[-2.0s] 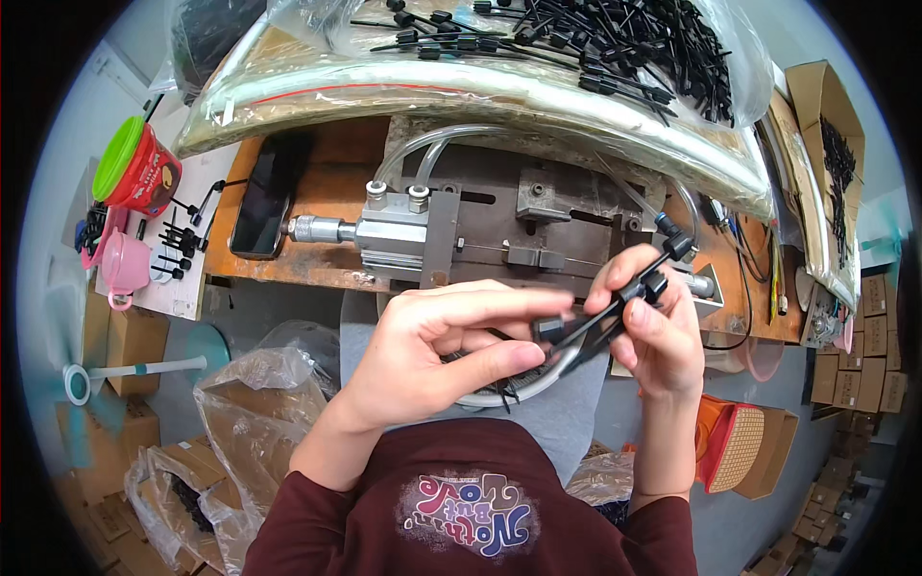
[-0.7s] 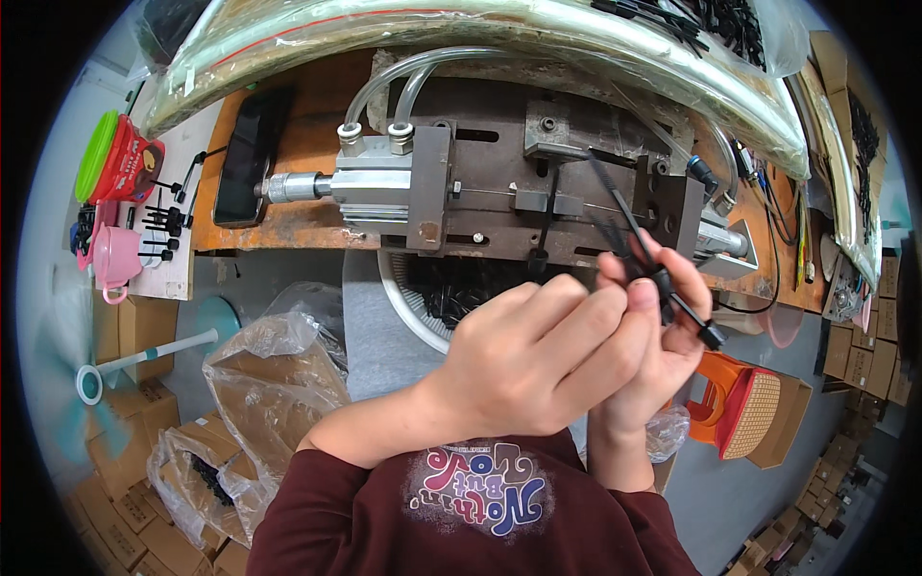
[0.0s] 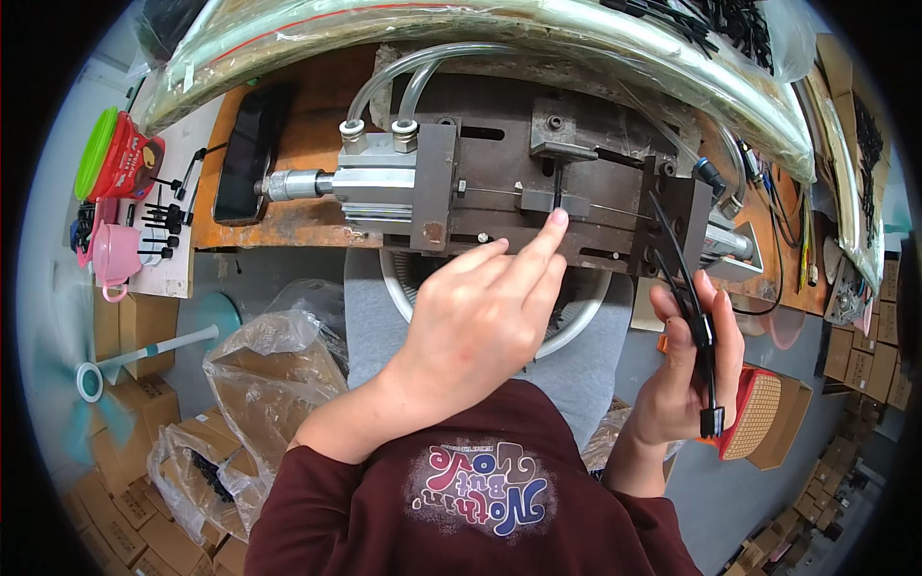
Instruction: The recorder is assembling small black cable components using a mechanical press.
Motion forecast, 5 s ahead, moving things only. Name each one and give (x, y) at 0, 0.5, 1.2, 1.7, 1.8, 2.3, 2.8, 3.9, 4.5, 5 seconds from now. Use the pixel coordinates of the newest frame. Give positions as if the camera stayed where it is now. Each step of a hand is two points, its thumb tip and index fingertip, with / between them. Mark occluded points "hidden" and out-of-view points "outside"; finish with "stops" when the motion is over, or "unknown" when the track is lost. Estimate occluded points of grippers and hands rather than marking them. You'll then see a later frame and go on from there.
bunch of black cable components: (700, 324) (606, 347) (683, 356) (642, 281) (684, 321) (692, 306) (556, 202) (534, 321) (517, 323) hidden
black cable component: (558, 202) (553, 221) hidden hidden hidden hidden hidden hidden hidden hidden
black cable component: hidden hidden (558, 200) (556, 250) hidden hidden hidden hidden hidden hidden
black cable component: hidden hidden hidden (603, 301) (579, 244) (557, 195) hidden hidden hidden hidden
left hand: (546, 294)/(552, 266) (591, 359)/(607, 304) (543, 289)/(551, 260) (570, 374)/(591, 344) (544, 336)/(566, 301) (535, 289)/(548, 262) (526, 394)/(525, 339) outside outside outside
right hand: (665, 322)/(708, 288) (602, 339)/(615, 312) (664, 320)/(686, 310) (636, 301)/(654, 255) (657, 300)/(688, 262) (633, 355)/(690, 311) (555, 298)/(557, 276) (534, 372)/(539, 354) (524, 361)/(523, 350) (511, 360)/(512, 338)

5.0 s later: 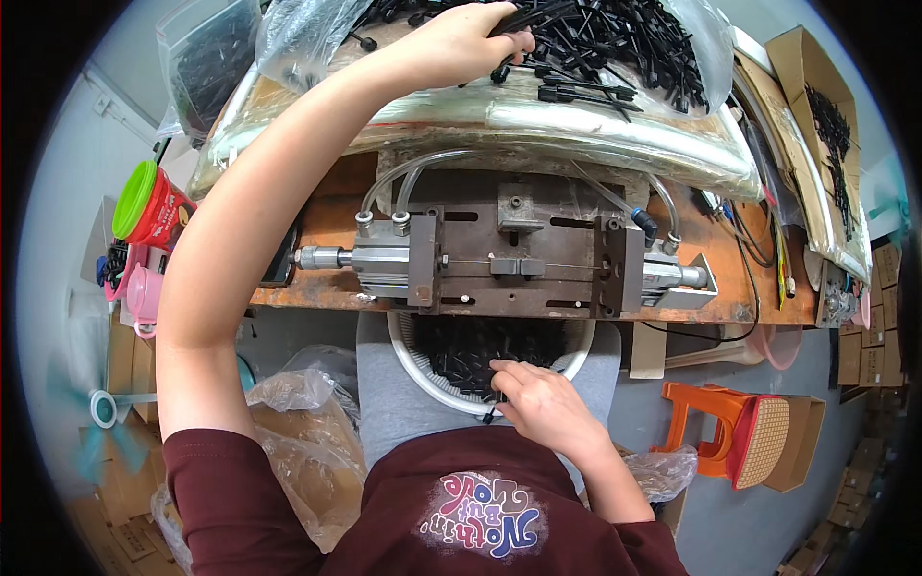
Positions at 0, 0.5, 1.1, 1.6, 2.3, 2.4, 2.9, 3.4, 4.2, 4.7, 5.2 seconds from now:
bunch of black cable components: (516, 20) (555, 47) (539, 71) (525, 59) (557, 164) (562, 186) (584, 326) (479, 308) (419, 293) (429, 314) (436, 327)
black cable component: hidden hidden hidden hidden hidden hidden hidden (573, 348) (518, 264) hidden hidden
black cable component: hidden hidden hidden hidden hidden hidden hidden hidden hidden (531, 296) (520, 265)
left hand: (528, 35)/(511, 38) (568, 69)/(548, 45) (539, 86)/(546, 56) (514, 68)/(519, 46) (480, 37)/(478, 23) (473, 25)/(468, 10) (496, 298)/(535, 266) (464, 334)/(468, 314) (425, 304)/(446, 301) (436, 314)/(460, 301) (353, 277)/(474, 294)
right hand: (503, 405)/(502, 385) (505, 414)/(503, 381) (498, 416)/(495, 384) (494, 430)/(493, 408) (490, 421)/(487, 390) (491, 421)/(488, 391) (603, 383)/(594, 301) (572, 407)/(585, 366) (519, 339)/(513, 309) (522, 347)/(526, 324) (514, 345)/(517, 325)

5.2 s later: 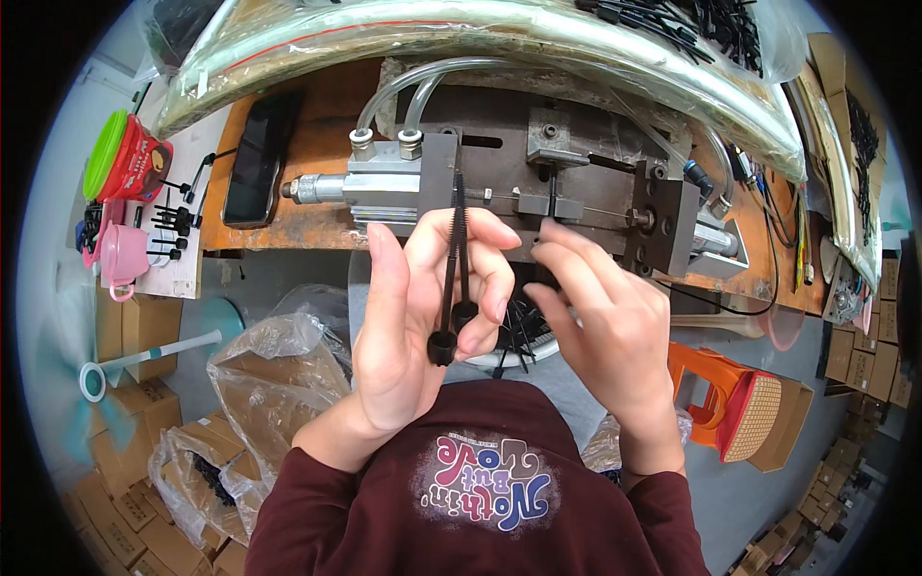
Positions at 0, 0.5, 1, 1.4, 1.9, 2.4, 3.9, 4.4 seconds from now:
bunch of black cable components: (455, 281) (471, 269) (516, 224) (536, 209) (552, 190) (555, 190) hidden hidden
bunch of black cable components: hidden hidden hidden hidden outside outside (721, 286) (669, 293)
black cable component: hidden (568, 257) (551, 197) hidden hidden hidden hidden hidden
black cable component: hidden hidden hidden hidden hidden hidden (552, 204) (549, 222)
left hand: (343, 214)/(502, 239) (528, 328)/(510, 201) (491, 300)/(494, 205) (529, 309)/(535, 273) (540, 286)/(543, 262) (544, 295)/(545, 272) (539, 299)/(546, 270) (578, 356)/(592, 281)
right hand: (539, 300)/(547, 278) (557, 323)/(564, 294) (548, 291)/(551, 264) (660, 28)/outside (641, 32)/(637, 8) outside (687, 276)/(686, 254) (690, 277)/(672, 266)

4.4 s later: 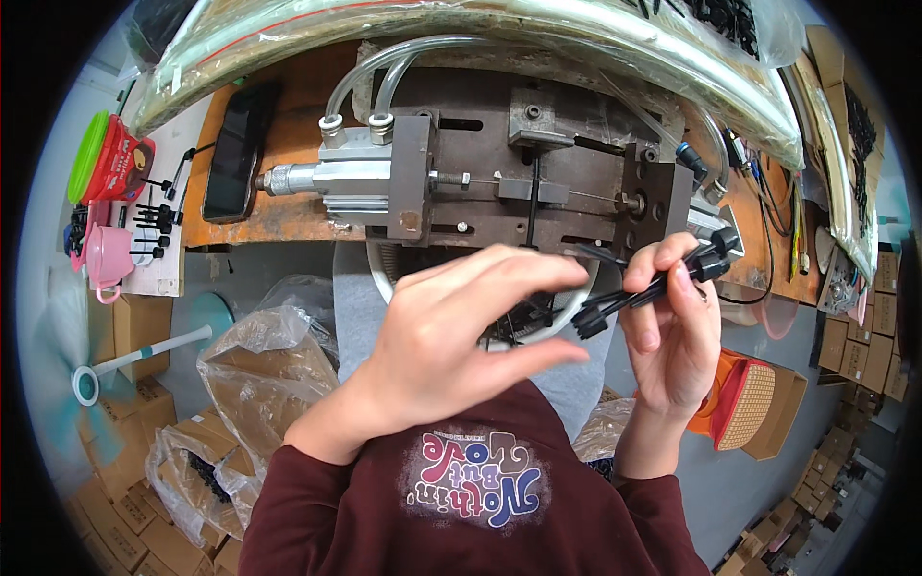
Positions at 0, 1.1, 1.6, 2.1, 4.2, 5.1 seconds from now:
bunch of black cable components: (663, 285) (662, 358) (665, 329) (642, 349) hidden hidden
left hand: (566, 351)/(579, 272) (556, 332)/(563, 270) (519, 294)/(527, 265) (549, 317)/(560, 273) (527, 230)/(540, 185) (497, 213)/(504, 151)
right hand: (685, 268)/(666, 256) (638, 294)/(647, 266) (643, 284)/(655, 267) (622, 300)/(642, 281) (572, 308)/(599, 285) (573, 29)/outside

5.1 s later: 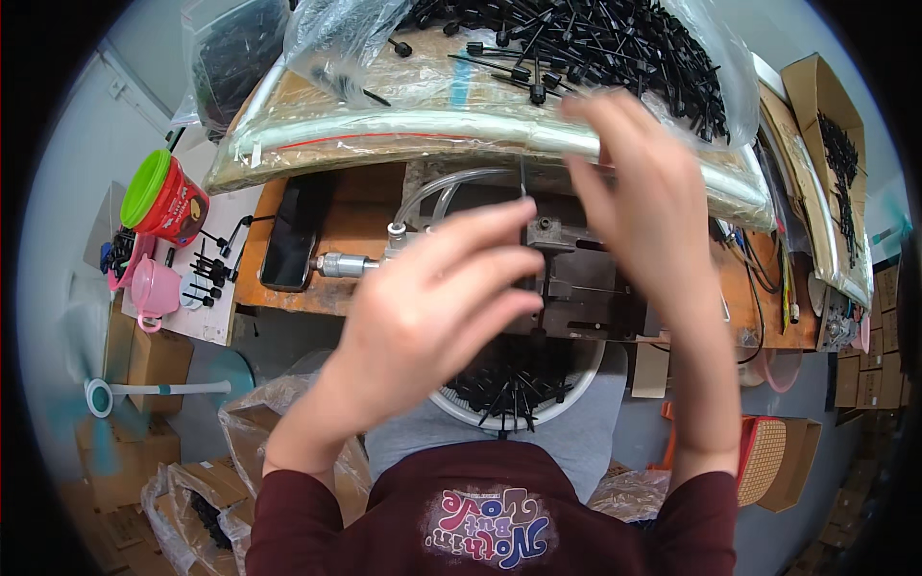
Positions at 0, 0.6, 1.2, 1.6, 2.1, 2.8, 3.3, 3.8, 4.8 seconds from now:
bunch of black cable components: (526, 75) (495, 77) (624, 59) (646, 167) (646, 307) (632, 344) (659, 333) (637, 336) (622, 369)
black cable component: (523, 194) (549, 278) hidden hidden hidden hidden hidden hidden hidden
black cable component: hidden hidden hidden hidden hidden hidden (548, 281) (545, 303) hidden
left hand: (519, 303)/(525, 261) (542, 361)/(542, 342) (551, 337)/(554, 290) (559, 261)/(574, 207) (540, 371)/(542, 345) (560, 423)/(574, 384) (538, 355)/(546, 330) (554, 417)/(583, 387) (553, 405)/(572, 374)
right hand: (572, 158)/(566, 114) (523, 80)/(506, 66) (642, 35)/(627, 36) (633, 153)/(612, 155) (666, 290)/(663, 277) (657, 307)/(637, 312) (660, 327)/(656, 312) (618, 340)/(617, 324) (601, 355)/(626, 322)

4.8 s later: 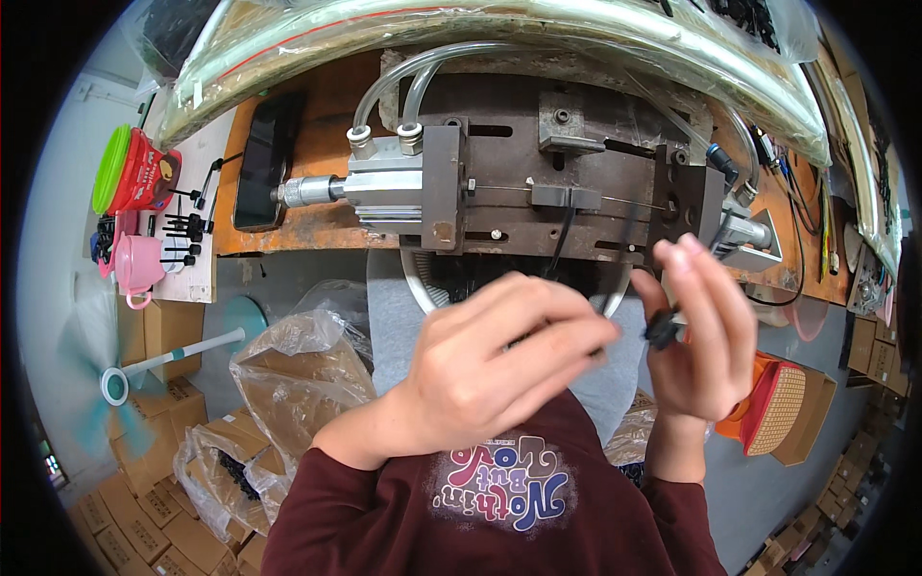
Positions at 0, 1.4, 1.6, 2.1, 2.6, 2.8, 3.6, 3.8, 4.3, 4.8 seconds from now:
bunch of black cable components: hidden hidden hidden outside outside outside outside outside outside (762, 7)
black cable component: hidden outside (535, 80) (566, 189) (570, 182) (571, 180) hidden hidden hidden hidden
black cable component: hidden hidden hidden hidden hidden hidden (709, 37) (725, 69) (708, 89) (684, 115)
left hand: (575, 355)/(600, 319) (506, 13)/outside (534, 203)/(558, 140) (555, 299)/(559, 271) (558, 284)/(564, 260) (559, 283)/(563, 260) (662, 313)/(675, 228) (714, 275)/(715, 181) (744, 102)/(753, 64) (680, 238)/(702, 194)
right hand: (636, 291)/(674, 253) (577, 283)/(579, 256) (639, 94)/(659, 63) outside (659, 15)/outside (675, 16)/outside (745, 2)/outside outside outside (762, 29)/outside

